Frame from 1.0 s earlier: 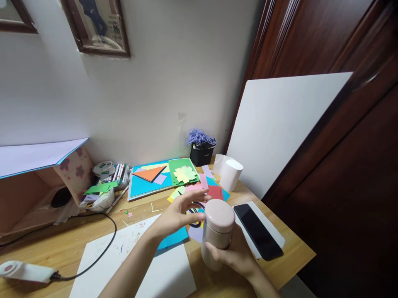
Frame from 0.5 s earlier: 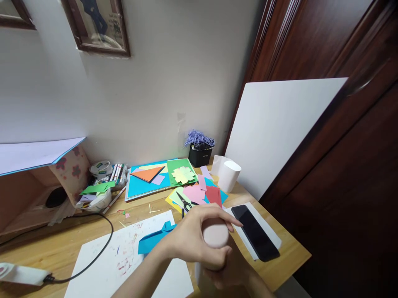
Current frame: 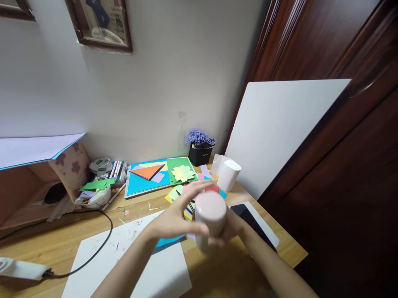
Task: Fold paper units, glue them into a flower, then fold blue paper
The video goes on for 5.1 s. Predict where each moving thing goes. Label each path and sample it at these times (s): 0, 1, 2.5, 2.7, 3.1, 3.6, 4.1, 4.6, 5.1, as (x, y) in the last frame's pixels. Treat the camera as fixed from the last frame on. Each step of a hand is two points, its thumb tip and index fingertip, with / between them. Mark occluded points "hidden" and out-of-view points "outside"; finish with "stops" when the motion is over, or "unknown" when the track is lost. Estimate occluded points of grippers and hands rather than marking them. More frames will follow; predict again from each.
pale pink thermos bottle: (210, 222) (202, 159) (199, 162) stops
folded blue paper: (167, 241) (167, 241) (159, 245) (157, 249) (157, 247) (148, 240) (147, 240) (149, 247) (147, 249)
left hand: (205, 222)/(213, 196) (131, 233)/(135, 233) (147, 243)/(150, 241) (147, 243)/(149, 246) (143, 242)/(145, 245) (132, 234)/(138, 230) (131, 240)/(137, 230) (135, 239)/(137, 241) (136, 239)/(133, 245)
right hand: (202, 205)/(204, 198) (196, 158)/(206, 153) (160, 237)/(161, 227) (157, 242)/(159, 235) (151, 235)/(154, 235) (144, 226)/(146, 224) (142, 230)/(145, 228) (140, 240)/(142, 238) (140, 237)/(142, 239)

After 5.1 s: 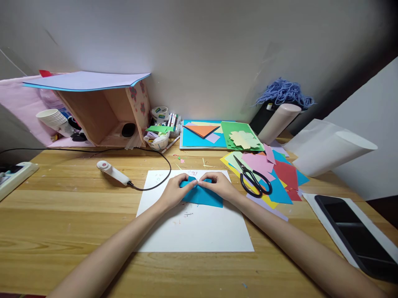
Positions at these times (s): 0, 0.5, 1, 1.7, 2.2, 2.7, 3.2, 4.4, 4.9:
folded blue paper: (200, 195) (201, 199) (196, 196) (191, 198) (191, 199) (191, 197) (189, 192) (195, 201) (194, 200)
left hand: (196, 182)/(191, 186) (197, 188)/(193, 190) (194, 180)/(189, 169) (199, 186)/(194, 182) (198, 185)/(193, 180) (197, 183)/(193, 177) (199, 184)/(191, 182) (196, 190)/(195, 193) (196, 185)/(196, 186)

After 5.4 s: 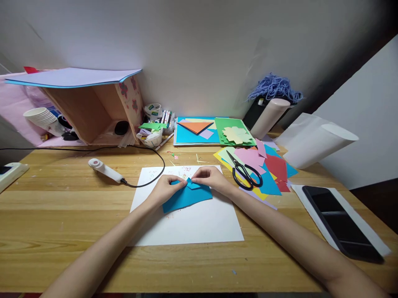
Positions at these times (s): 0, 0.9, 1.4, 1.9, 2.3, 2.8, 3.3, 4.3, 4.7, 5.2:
folded blue paper: (187, 196) (190, 200) (190, 199) (189, 200) (190, 200) (190, 199) (191, 197) (193, 195) (194, 197) (195, 199)
left hand: (188, 182)/(188, 185) (191, 188)/(190, 192) (191, 185)/(189, 190) (190, 186)/(189, 191) (190, 187)/(189, 191) (190, 189)/(189, 186) (190, 186)/(188, 177) (186, 181)/(187, 185) (189, 183)/(188, 188) (186, 186)/(185, 193)
right hand: (193, 181)/(193, 181) (194, 187)/(194, 189) (194, 183)/(195, 186) (191, 184)/(194, 187) (191, 188)/(197, 190) (191, 186)/(197, 190) (191, 188)/(196, 189) (191, 183)/(193, 184) (191, 185)/(194, 186) (192, 187)/(194, 188)

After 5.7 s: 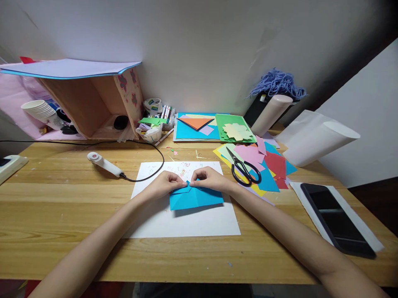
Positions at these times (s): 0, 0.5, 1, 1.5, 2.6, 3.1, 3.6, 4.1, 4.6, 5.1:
folded blue paper: (195, 198) (192, 199) (192, 196) (192, 199) (192, 199) (190, 194) (189, 179) (193, 189) (185, 194) (183, 188)
left hand: (188, 185)/(181, 190) (188, 184)/(180, 191) (185, 182)/(177, 192) (186, 186)/(186, 189) (188, 184)/(180, 191) (186, 178)/(185, 183) (185, 174)/(184, 171) (189, 175)/(188, 179) (183, 169)/(180, 179) (186, 174)/(184, 174)
right hand: (190, 185)/(192, 186) (191, 187)/(192, 187) (189, 183)/(192, 184) (189, 187)/(192, 187) (189, 184)/(191, 186) (190, 179)/(189, 176) (194, 168)/(195, 168) (192, 173)/(190, 171) (195, 179)/(183, 171) (197, 174)/(187, 165)

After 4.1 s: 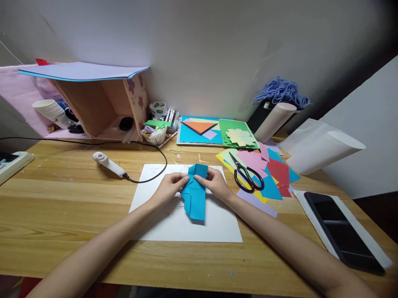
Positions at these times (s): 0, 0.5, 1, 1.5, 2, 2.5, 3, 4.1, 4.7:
folded blue paper: (195, 193) (188, 197) (185, 192) (184, 191) (185, 192) (185, 193) (185, 199) (186, 204) (190, 198)
left hand: (192, 178)/(191, 182) (186, 172)/(183, 182) (189, 177)/(187, 177) (190, 179)/(186, 173) (190, 179)/(187, 174) (191, 178)/(188, 173) (193, 181)/(191, 172) (196, 190)/(196, 174) (194, 184)/(190, 185)
right hand: (195, 177)/(193, 174) (198, 183)/(186, 174) (200, 177)/(190, 168) (192, 182)/(198, 187) (192, 182)/(198, 188) (192, 181)/(200, 188) (194, 180)/(203, 193) (194, 183)/(203, 193) (194, 179)/(195, 180)

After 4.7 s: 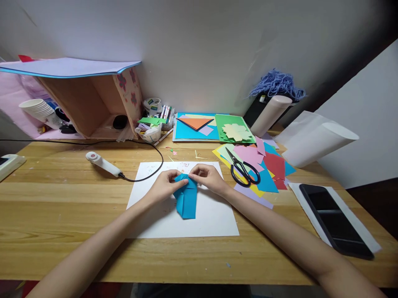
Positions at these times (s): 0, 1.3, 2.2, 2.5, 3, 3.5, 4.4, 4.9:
folded blue paper: (186, 195) (187, 170) (184, 176) (184, 178) (181, 181) (185, 179) (185, 191) (185, 191)
left hand: (190, 181)/(186, 182) (183, 171)/(177, 168) (185, 173)/(184, 179) (186, 172)/(184, 179) (184, 172)/(181, 179) (186, 172)/(185, 180) (189, 183)/(189, 192) (188, 183)/(190, 192)
right hand: (190, 176)/(191, 177) (196, 164)/(195, 165) (194, 173)/(185, 162) (194, 175)/(184, 165) (191, 180)/(182, 167) (192, 175)/(196, 180) (190, 180)/(191, 179) (188, 178)/(192, 179)

